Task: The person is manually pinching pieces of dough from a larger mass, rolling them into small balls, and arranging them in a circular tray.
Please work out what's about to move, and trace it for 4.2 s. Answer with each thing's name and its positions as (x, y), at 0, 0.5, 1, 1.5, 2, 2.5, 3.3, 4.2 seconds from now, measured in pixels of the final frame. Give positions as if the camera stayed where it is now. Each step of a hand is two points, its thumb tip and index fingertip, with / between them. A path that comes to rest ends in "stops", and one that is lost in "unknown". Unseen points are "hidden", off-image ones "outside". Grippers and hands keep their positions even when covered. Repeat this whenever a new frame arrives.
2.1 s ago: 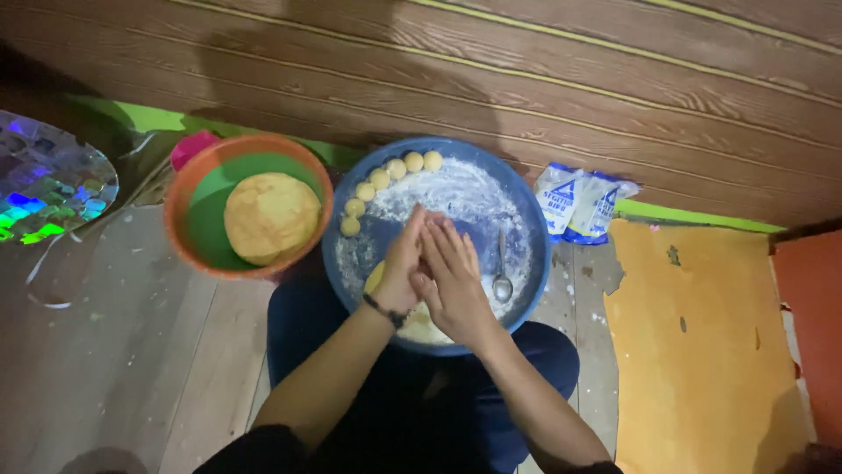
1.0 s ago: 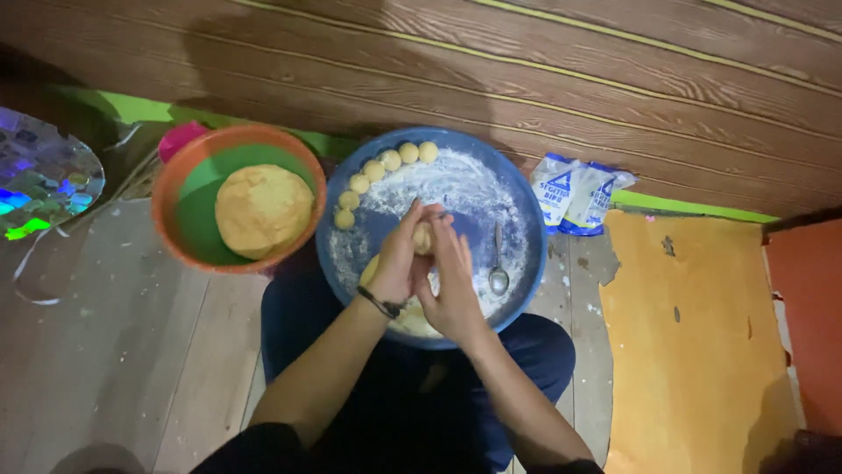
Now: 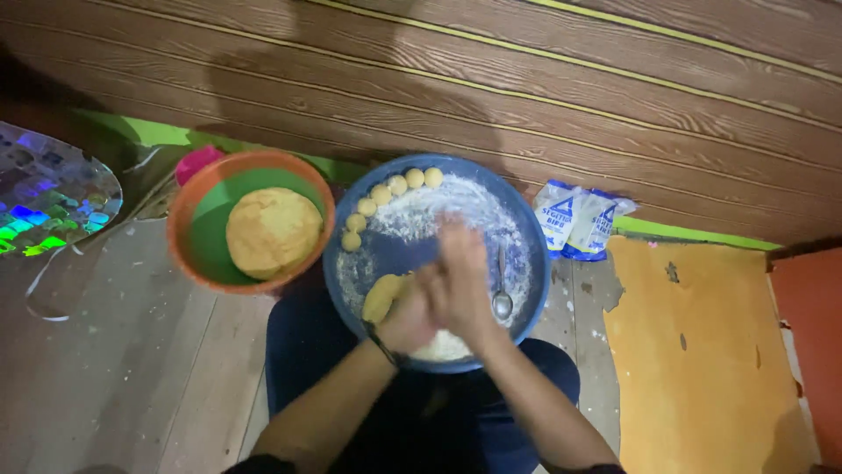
left hand: (425, 259)/(454, 272) (427, 226)/(453, 215) (467, 282)/(474, 244) (449, 256)/(482, 263) (437, 255)/(450, 267) (427, 259)/(462, 256) (449, 268)/(488, 284) (445, 272)/(478, 272)
right hand: (422, 265)/(439, 216) (408, 278)/(420, 233) (446, 267)/(444, 220) (449, 248)/(461, 208) (445, 268)/(455, 225) (413, 290)/(420, 244) (446, 270)/(450, 233) (451, 263)/(461, 225)

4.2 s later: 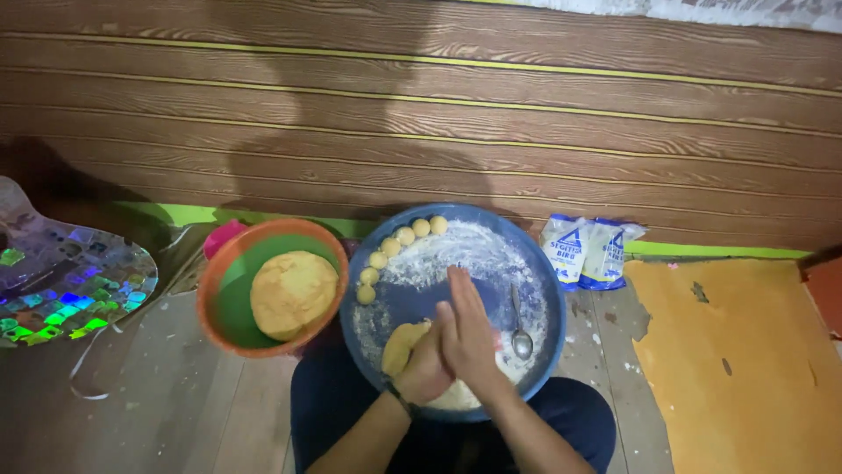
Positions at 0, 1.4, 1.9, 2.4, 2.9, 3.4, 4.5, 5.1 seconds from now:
left hand: (441, 315)/(474, 313) (447, 315)/(449, 335) (440, 300)/(462, 284) (437, 306)/(471, 290) (429, 315)/(449, 308) (412, 302)/(437, 293) (423, 309)/(448, 308) (421, 309)/(445, 312)
right hand: (442, 307)/(449, 269) (448, 305)/(452, 270) (423, 330)/(423, 289) (427, 333)/(432, 278) (418, 312)/(426, 271) (424, 324)/(424, 283) (413, 335)/(410, 292) (410, 336)/(407, 296)

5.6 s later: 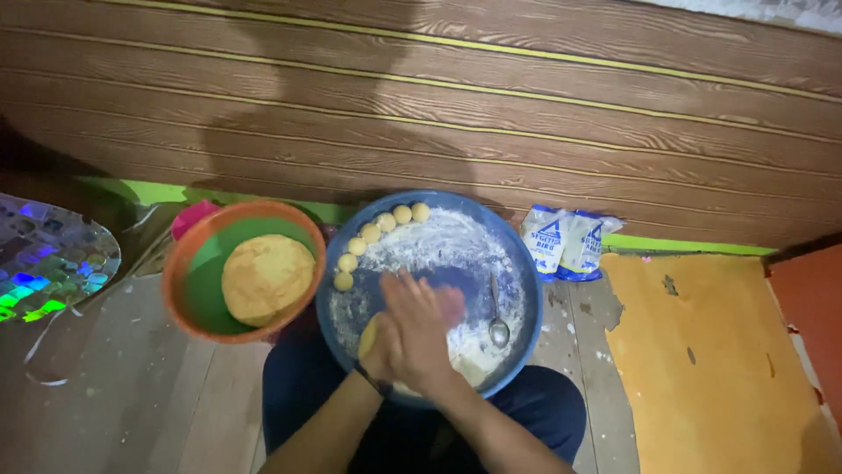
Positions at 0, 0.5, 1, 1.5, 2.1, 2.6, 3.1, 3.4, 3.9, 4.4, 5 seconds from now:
left hand: (410, 297)/(429, 296) (422, 264)/(436, 247) (425, 275)/(441, 293) (431, 285)/(444, 295) (432, 284)/(438, 293) (437, 290)/(440, 289) (415, 271)/(438, 282) (414, 272)/(435, 278) (430, 288)/(429, 266) (439, 285)/(433, 282) (440, 282)/(439, 274)
right hand: (389, 309)/(394, 269) (424, 307)/(433, 254) (409, 321)/(417, 271) (415, 322)/(420, 270) (414, 321)/(420, 274) (414, 317)/(418, 268) (411, 307)/(420, 263) (410, 307)/(422, 263) (429, 304)/(442, 259) (429, 289)/(448, 255) (429, 288)/(446, 254)

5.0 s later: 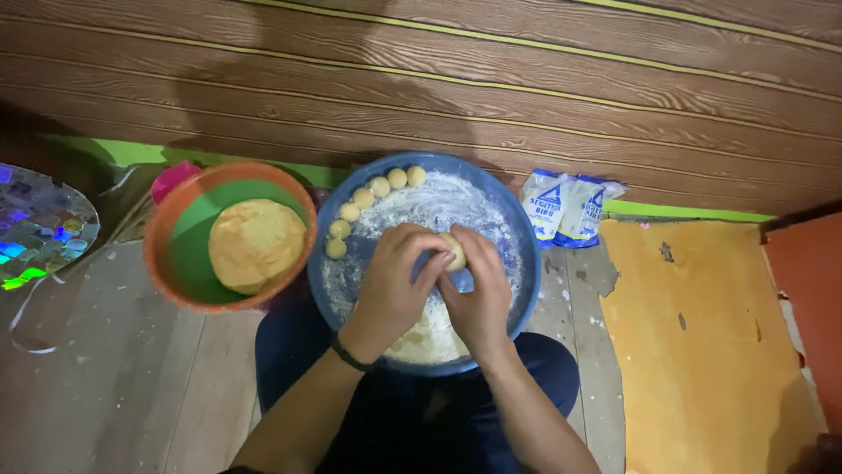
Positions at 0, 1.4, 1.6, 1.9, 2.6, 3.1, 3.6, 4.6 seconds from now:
left hand: (451, 253)/(450, 245) (448, 263)/(442, 233) (446, 259)/(445, 233) (401, 224)/(425, 217) (382, 251)/(427, 230) (403, 283)/(430, 262) (419, 279)/(454, 274) (403, 274)/(434, 280)
right hand: (436, 259)/(456, 224) (448, 265)/(454, 228) (452, 265)/(454, 228) (413, 292)/(419, 252) (386, 314)/(388, 249) (399, 294)/(396, 239) (412, 297)/(407, 249) (405, 287)/(407, 241)

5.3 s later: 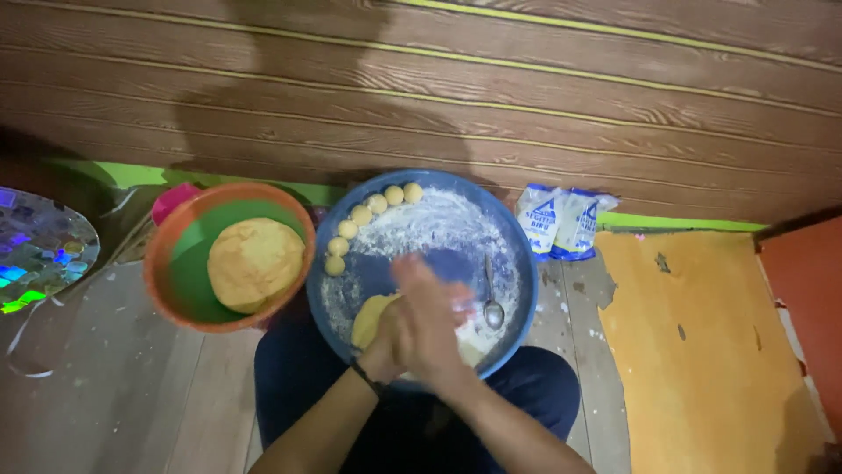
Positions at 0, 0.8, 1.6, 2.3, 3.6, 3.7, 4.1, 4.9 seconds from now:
left hand: (391, 270)/(427, 254) (407, 290)/(439, 284) (418, 263)/(435, 261) (456, 286)/(446, 271) (413, 260)/(437, 273) (414, 263)/(437, 268) (412, 261)/(433, 237) (423, 292)/(436, 308)
right hand: (396, 301)/(399, 257) (405, 313)/(397, 275) (422, 277)/(426, 235) (421, 292)/(423, 249) (401, 302)/(414, 257) (400, 301)/(416, 257) (406, 299)/(417, 256) (409, 287)/(409, 236)

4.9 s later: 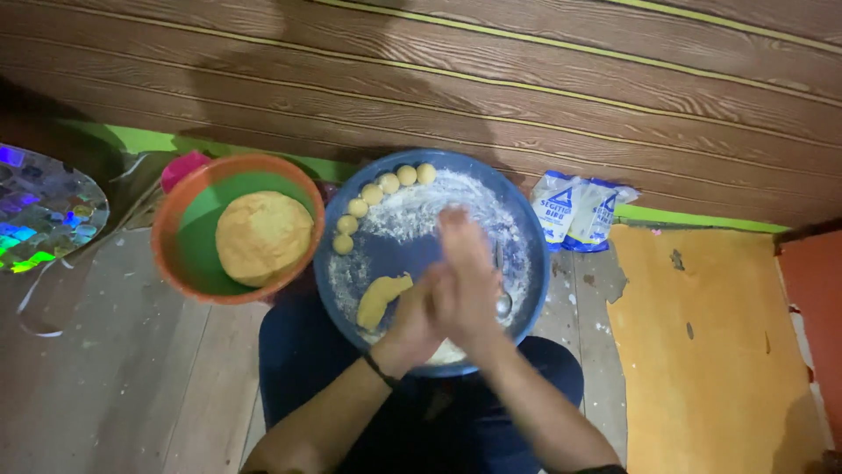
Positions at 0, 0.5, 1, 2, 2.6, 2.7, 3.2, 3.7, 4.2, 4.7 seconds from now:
small yellow dough ball: hidden hidden (423, 270) (401, 288) (437, 196) (438, 183) (435, 172) (425, 167) stops
left hand: (441, 279)/(455, 297) (407, 257)/(445, 251) (415, 238)/(445, 238) (407, 266)/(428, 257) (401, 311)/(410, 307) (407, 325)/(416, 320) (413, 329)/(424, 325) (401, 298)/(407, 285) (464, 324)/(461, 271) (380, 270)/(382, 252)
right hand: (431, 272)/(434, 221) (401, 297)/(408, 250) (466, 244)/(468, 201) (406, 306)/(412, 266) (441, 216)/(453, 195) (443, 205)/(452, 182) (439, 193)/(450, 171) (430, 211)/(449, 183) (432, 279)/(427, 248) (409, 281)/(411, 253)

